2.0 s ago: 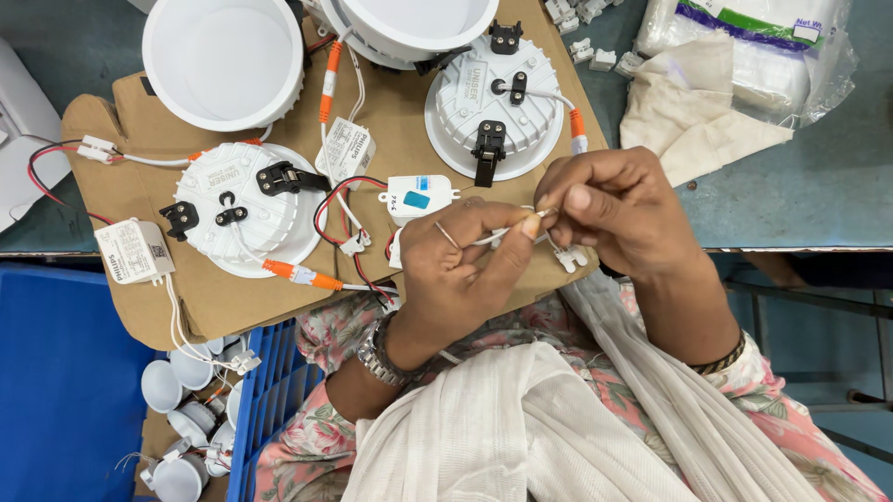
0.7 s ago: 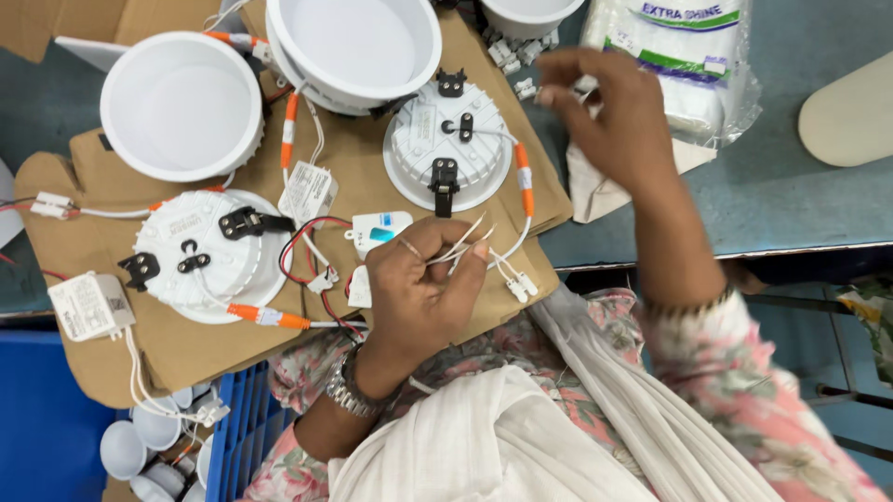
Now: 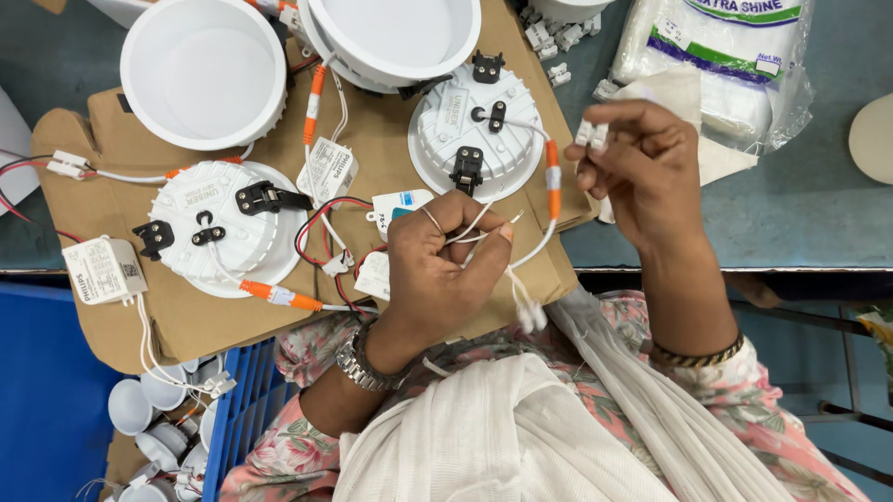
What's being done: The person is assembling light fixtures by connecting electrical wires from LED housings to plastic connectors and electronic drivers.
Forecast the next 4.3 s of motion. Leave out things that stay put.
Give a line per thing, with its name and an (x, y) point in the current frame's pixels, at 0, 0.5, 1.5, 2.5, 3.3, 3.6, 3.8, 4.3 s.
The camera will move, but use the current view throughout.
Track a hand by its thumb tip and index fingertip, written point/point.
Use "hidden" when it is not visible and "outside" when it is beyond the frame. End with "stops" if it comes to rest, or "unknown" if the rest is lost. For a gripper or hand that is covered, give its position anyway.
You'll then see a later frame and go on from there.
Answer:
white plastic push connector: (592, 135) (563, 207) (542, 218) (539, 215) (536, 227) (535, 221) (537, 215) (531, 224)
left hand: (505, 231)/(496, 238) (510, 244)/(508, 249) (511, 236)/(511, 236) (508, 234)/(507, 210) (508, 233)/(509, 242) (516, 232)/(511, 242) (519, 226)/(510, 233) (510, 233)/(508, 225)
right hand: (598, 144)/(590, 118) (579, 218)/(567, 178) (537, 236)/(569, 188) (563, 210)/(552, 193) (545, 237)/(555, 208) (538, 233)/(574, 203) (536, 229)/(574, 212) (532, 233)/(555, 206)

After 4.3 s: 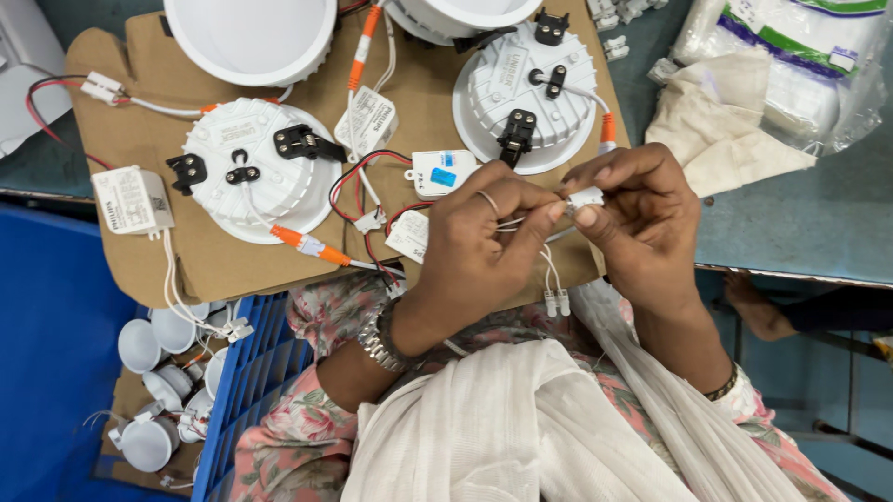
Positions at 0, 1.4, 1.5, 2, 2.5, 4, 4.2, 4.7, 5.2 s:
white plastic push connector: (585, 201) (585, 247) stops
white LED driver with blue label and wires: hidden hidden hidden hidden hidden (631, 164) (625, 180) (565, 202) (530, 188)
right hand: (578, 212)/(606, 185) (690, 184)/(736, 151) (699, 184)/(739, 155) (718, 205)/(741, 191) (705, 192)/(725, 185) (692, 175)/(666, 146) (668, 166)/(653, 146) (731, 123)/(706, 124) (866, 123)/(823, 128)

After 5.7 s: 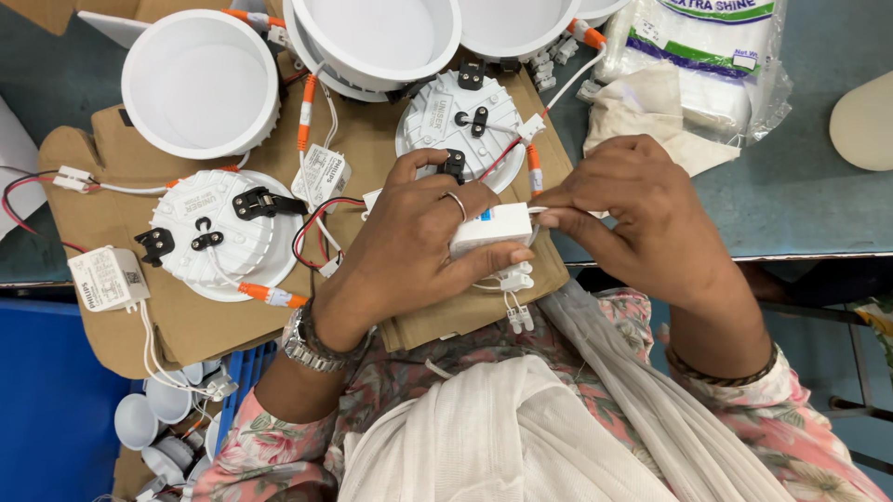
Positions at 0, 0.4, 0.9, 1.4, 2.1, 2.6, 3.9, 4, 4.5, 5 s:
white LED driver with blue label and wires: (491, 230) (431, 227) (410, 253) hidden hidden hidden hidden hidden hidden hidden
left hand: (524, 260)/(493, 209) (461, 243)/(441, 215) (575, 235)/(562, 207) (525, 225)/(524, 222) (551, 239)/(551, 225) (528, 217)/(531, 211) (539, 212)/(537, 206) (539, 212)/(536, 206) (540, 211)/(538, 214) (542, 207)/(540, 213)
right hand: (543, 217)/(540, 208) (615, 203)/(606, 206) (575, 226)/(580, 221) (587, 215)/(589, 179) (577, 220)/(581, 210) (549, 218)/(563, 179) (572, 196)/(583, 187) (573, 195)/(583, 191) (579, 202)/(582, 190) (576, 194)/(592, 189)

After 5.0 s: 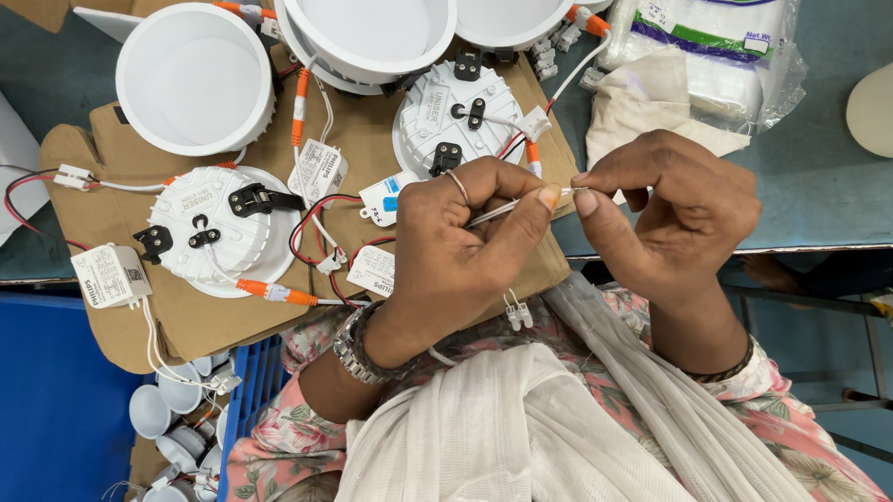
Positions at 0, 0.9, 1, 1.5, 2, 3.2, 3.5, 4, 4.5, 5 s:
left hand: (544, 199)/(542, 205) (535, 201)/(535, 206) (535, 202)/(535, 206) (541, 201)/(535, 202) (536, 207)/(532, 207) (526, 218)/(533, 208) (523, 219)/(513, 216) (530, 219)/(522, 209) (529, 208)/(506, 221) (522, 207)/(506, 201)
right hand: (579, 185)/(595, 180) (586, 191)/(586, 178) (580, 188)/(582, 179) (575, 185)/(581, 180) (586, 181)/(565, 185) (594, 181)/(557, 190) (573, 200)/(548, 193) (552, 215)/(545, 195) (540, 201)/(546, 192) (540, 207)/(531, 202)

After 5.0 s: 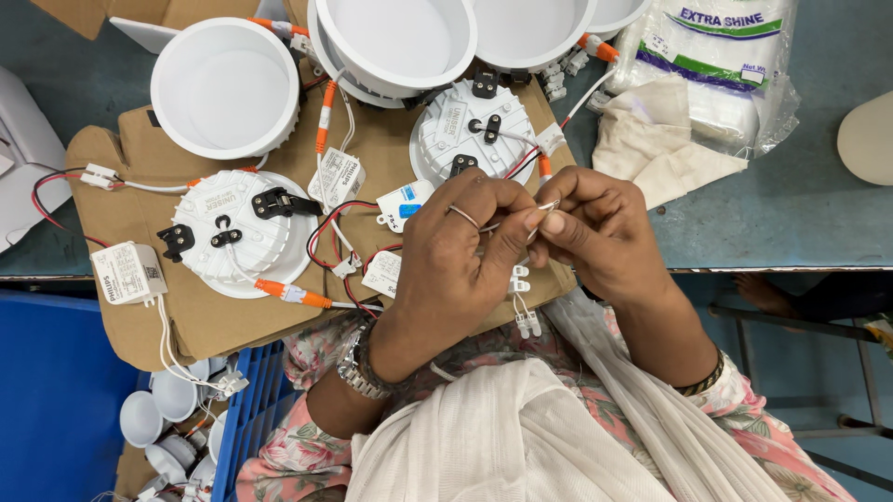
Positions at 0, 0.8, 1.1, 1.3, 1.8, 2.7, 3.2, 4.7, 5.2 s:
white plastic push connector: hidden hidden hidden hidden hidden hidden hidden (616, 222) (581, 233)
left hand: (535, 215)/(519, 209) (533, 234)/(522, 207) (513, 224)/(517, 200) (488, 189)/(487, 177) (575, 244)/(569, 205) (507, 239)/(504, 244) (518, 235)/(516, 233) (532, 232)/(527, 230) (547, 243)/(541, 236)
right hand: (549, 218)/(539, 214) (552, 212)/(545, 212) (553, 212)/(545, 209) (554, 212)/(540, 192) (590, 201)/(597, 189) (572, 120)/(570, 109) (601, 127)/(599, 103) (625, 238)/(629, 203) (582, 249)/(588, 223)

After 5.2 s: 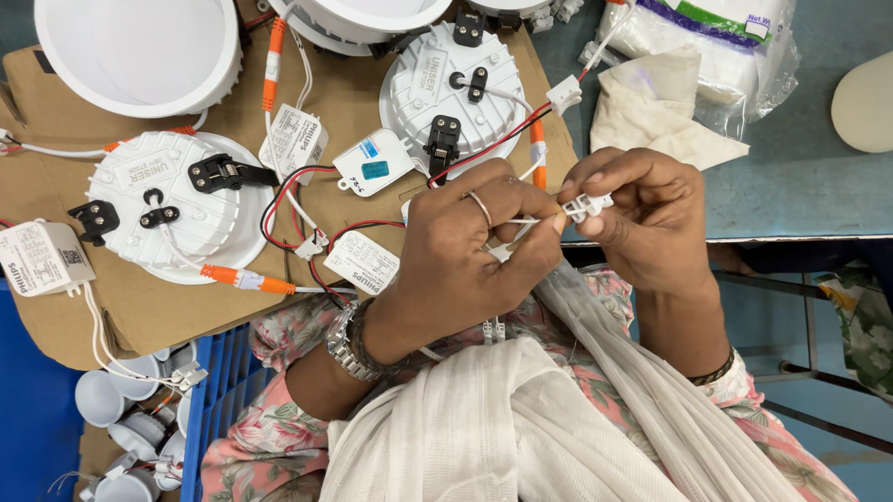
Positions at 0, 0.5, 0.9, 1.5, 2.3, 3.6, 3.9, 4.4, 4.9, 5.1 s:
white LED driver with blue label and wires: (410, 212) (409, 210) (409, 208) hidden hidden (414, 202) (422, 206) (421, 203) (406, 192) (403, 212)
white plastic push connector: (586, 206) (599, 195) (590, 194) (585, 197) (577, 182) (567, 199) (566, 199) (571, 194) (451, 244) (391, 262)
left hand: (552, 222)/(546, 215) (548, 217)/(539, 216) (558, 226)/(548, 222) (549, 216)/(540, 207) (535, 191)/(529, 151) (544, 213)/(535, 204) (543, 216)/(537, 209) (547, 210)/(538, 201) (429, 202)/(388, 225) (386, 169)/(344, 221)
right hand: (587, 224)/(595, 195) (598, 217)/(613, 169) (579, 217)/(622, 177) (582, 219)/(606, 172) (578, 197)/(585, 163) (571, 216)/(583, 165) (564, 212)/(595, 165) (570, 205)/(588, 186) (687, 153)/(692, 145) (668, 148)/(674, 142)

